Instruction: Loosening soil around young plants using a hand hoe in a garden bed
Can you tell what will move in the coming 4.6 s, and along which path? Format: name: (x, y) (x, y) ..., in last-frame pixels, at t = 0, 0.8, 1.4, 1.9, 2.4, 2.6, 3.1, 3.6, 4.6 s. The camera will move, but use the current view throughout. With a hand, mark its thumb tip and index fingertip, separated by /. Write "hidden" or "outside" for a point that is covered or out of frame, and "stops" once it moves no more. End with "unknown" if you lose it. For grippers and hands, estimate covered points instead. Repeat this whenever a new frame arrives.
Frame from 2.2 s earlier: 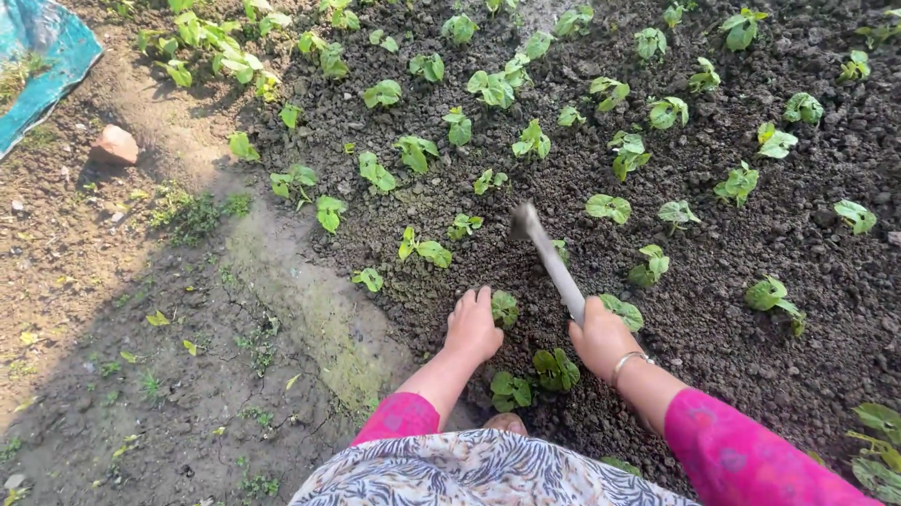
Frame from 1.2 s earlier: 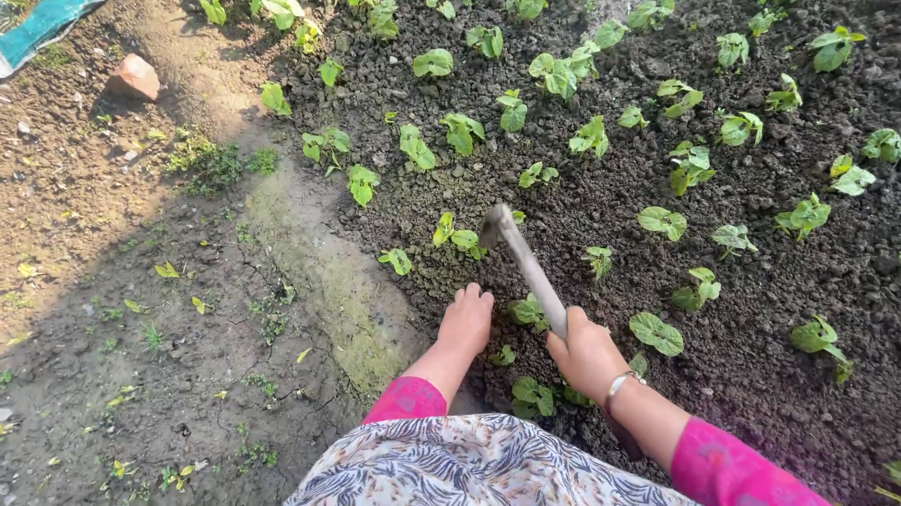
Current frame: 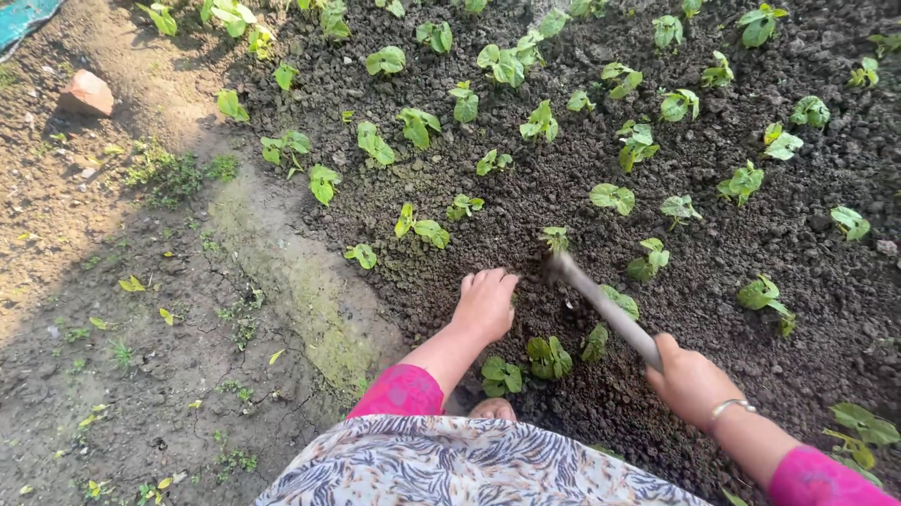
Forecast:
hand hoe with wooden handle: (604, 305) (690, 273) (800, 351) (900, 312) outside outside outside outside outside
left hand: (511, 311)/(515, 276) (566, 282)/(577, 255) (854, 375)/(872, 305) (754, 383)/(740, 349) (895, 294)/outside outside (785, 280)/(785, 231) (748, 337)/(743, 292) outside
right hand: (648, 368)/(664, 364) (715, 334)/(734, 327) (811, 425)/(829, 388) (876, 379)/outside outside outside outside outside outside

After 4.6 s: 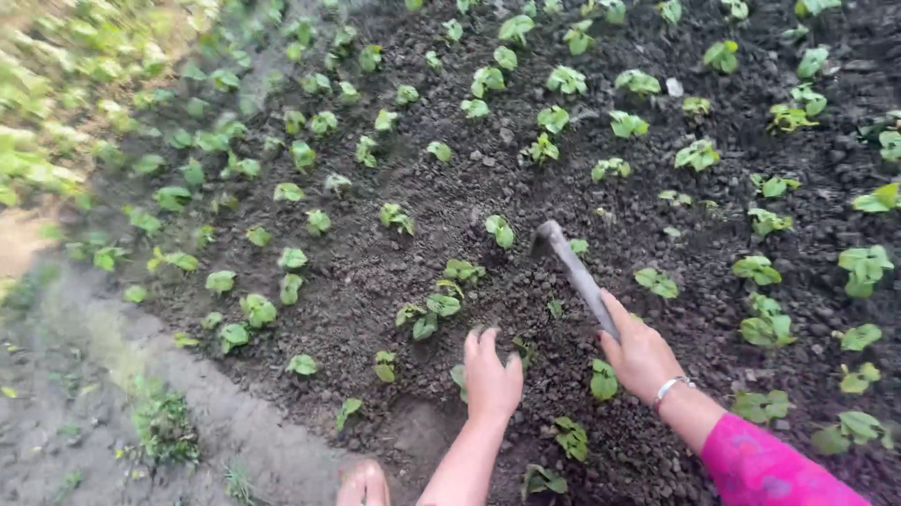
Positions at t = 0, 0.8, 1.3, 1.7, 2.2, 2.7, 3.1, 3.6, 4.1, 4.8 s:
hand hoe with wooden handle: (580, 277) (557, 317) (546, 326) (575, 311) (617, 317) (629, 324) (631, 344) (628, 356) (566, 349) (519, 329)
left hand: (512, 356)/(497, 331) (503, 379)/(487, 348) (508, 385)/(497, 351) (496, 369)/(507, 350) (506, 342)/(510, 339) (518, 376)/(506, 347) (503, 381)/(511, 351) (508, 350)/(512, 341) (524, 394)/(508, 351) (477, 352)/(476, 340)
right hand: (602, 336)/(604, 292) (594, 379)/(584, 340) (585, 381)/(571, 341) (605, 371)/(597, 328) (636, 381)/(639, 336) (647, 401)/(653, 351) (647, 414)/(654, 366) (650, 425)/(652, 378) (598, 420)/(594, 372) (557, 389)/(548, 347)

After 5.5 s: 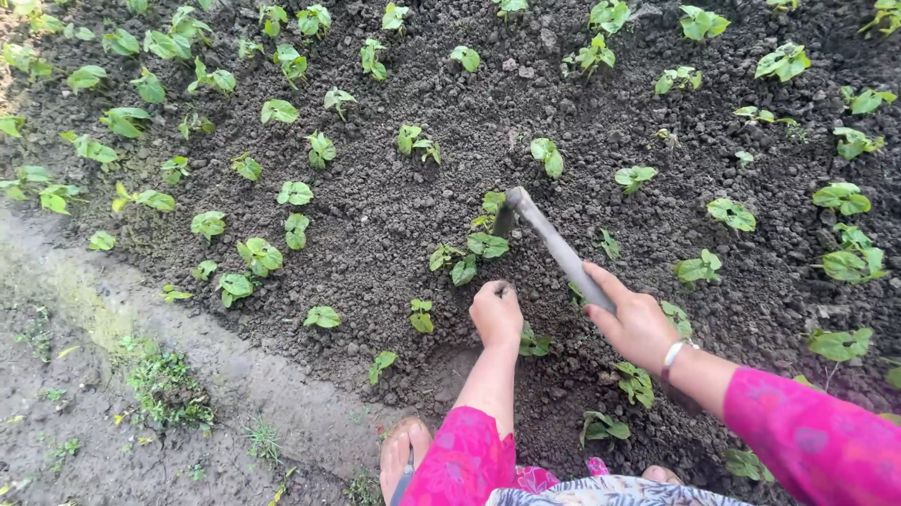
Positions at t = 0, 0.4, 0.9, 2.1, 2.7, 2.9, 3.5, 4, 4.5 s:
hand hoe with wooden handle: (560, 252) (573, 262) (604, 255) (567, 237) (576, 272) (573, 269) (561, 296) (502, 330) (436, 366)
left hand: (506, 291)/(510, 286) (504, 288)/(504, 283) (537, 270)/(524, 251) (510, 298)/(497, 281) (518, 298)/(506, 270) (524, 315)/(509, 283) (489, 356)/(480, 328) (457, 400)/(442, 361) (434, 418)/(406, 385)
right hand: (590, 315)/(584, 268) (616, 326)/(601, 280) (647, 318)/(634, 270) (619, 301)/(630, 266) (614, 329)/(625, 313) (589, 313)/(595, 274) (578, 344)/(573, 299) (526, 376)/(515, 332) (479, 405)/(452, 368)

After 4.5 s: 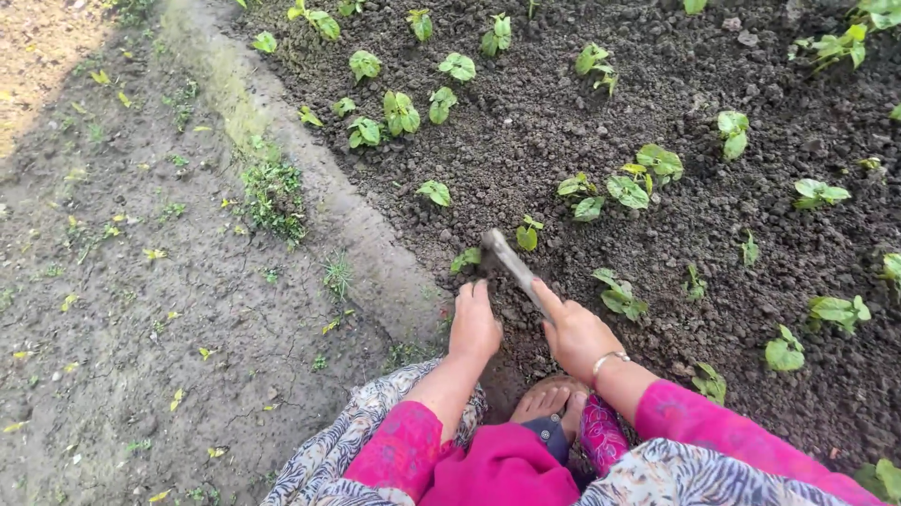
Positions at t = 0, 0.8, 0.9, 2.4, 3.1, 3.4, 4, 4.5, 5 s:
hand hoe with wooden handle: (524, 275) (595, 283) (602, 285) (666, 269) (571, 263) (540, 271) (544, 228) (512, 252) (559, 214)
left hand: (495, 321)/(481, 283) (523, 312)/(526, 277) (535, 310)/(538, 275) (539, 313)/(541, 292) (512, 274)/(509, 258) (506, 281)/(484, 246) (504, 285)/(479, 246) (504, 288)/(470, 246) (510, 289)/(484, 244)
right hand: (548, 326)/(536, 284) (625, 345)/(616, 297) (626, 336)/(616, 291) (661, 313)/(680, 271) (581, 316)/(580, 268) (571, 322)/(557, 278) (556, 270)/(555, 228) (530, 277)/(526, 247) (568, 256)/(570, 213)

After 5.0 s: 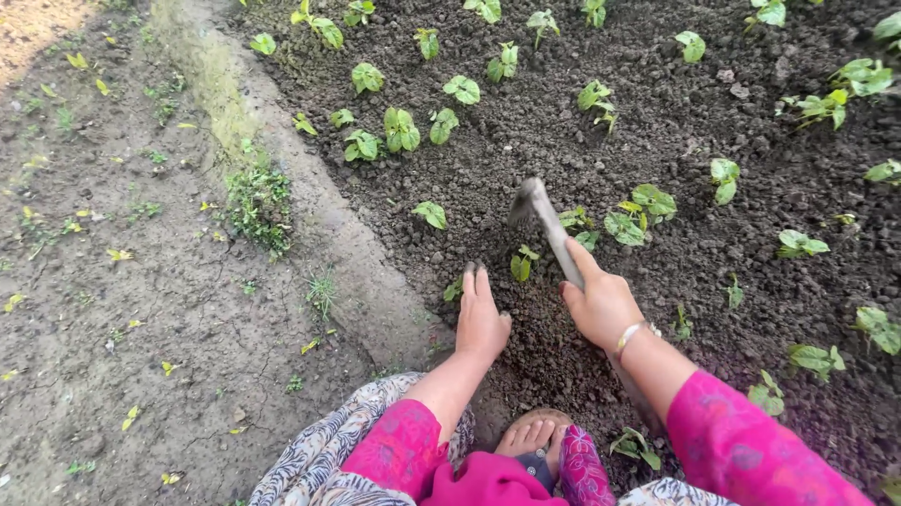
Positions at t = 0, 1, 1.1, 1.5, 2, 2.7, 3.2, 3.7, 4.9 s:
hand hoe with wooden handle: (559, 243) (611, 318) (622, 311) (663, 309) (647, 309) (639, 314) (616, 309) (598, 286) (379, 300)
left hand: (504, 315)/(480, 267) (523, 326)/(531, 309) (524, 324)/(534, 307) (545, 307)/(558, 300) (561, 305)/(572, 295) (553, 315)/(555, 291) (545, 311)/(547, 287) (543, 310)/(524, 266) (396, 368)/(358, 335)
right hand: (566, 287)/(570, 243) (630, 382)/(630, 334) (633, 381)/(641, 331) (659, 373)/(677, 327) (665, 369)/(673, 326) (662, 368)/(667, 335) (639, 363)/(646, 332) (621, 340)/(629, 305) (416, 351)/(402, 311)

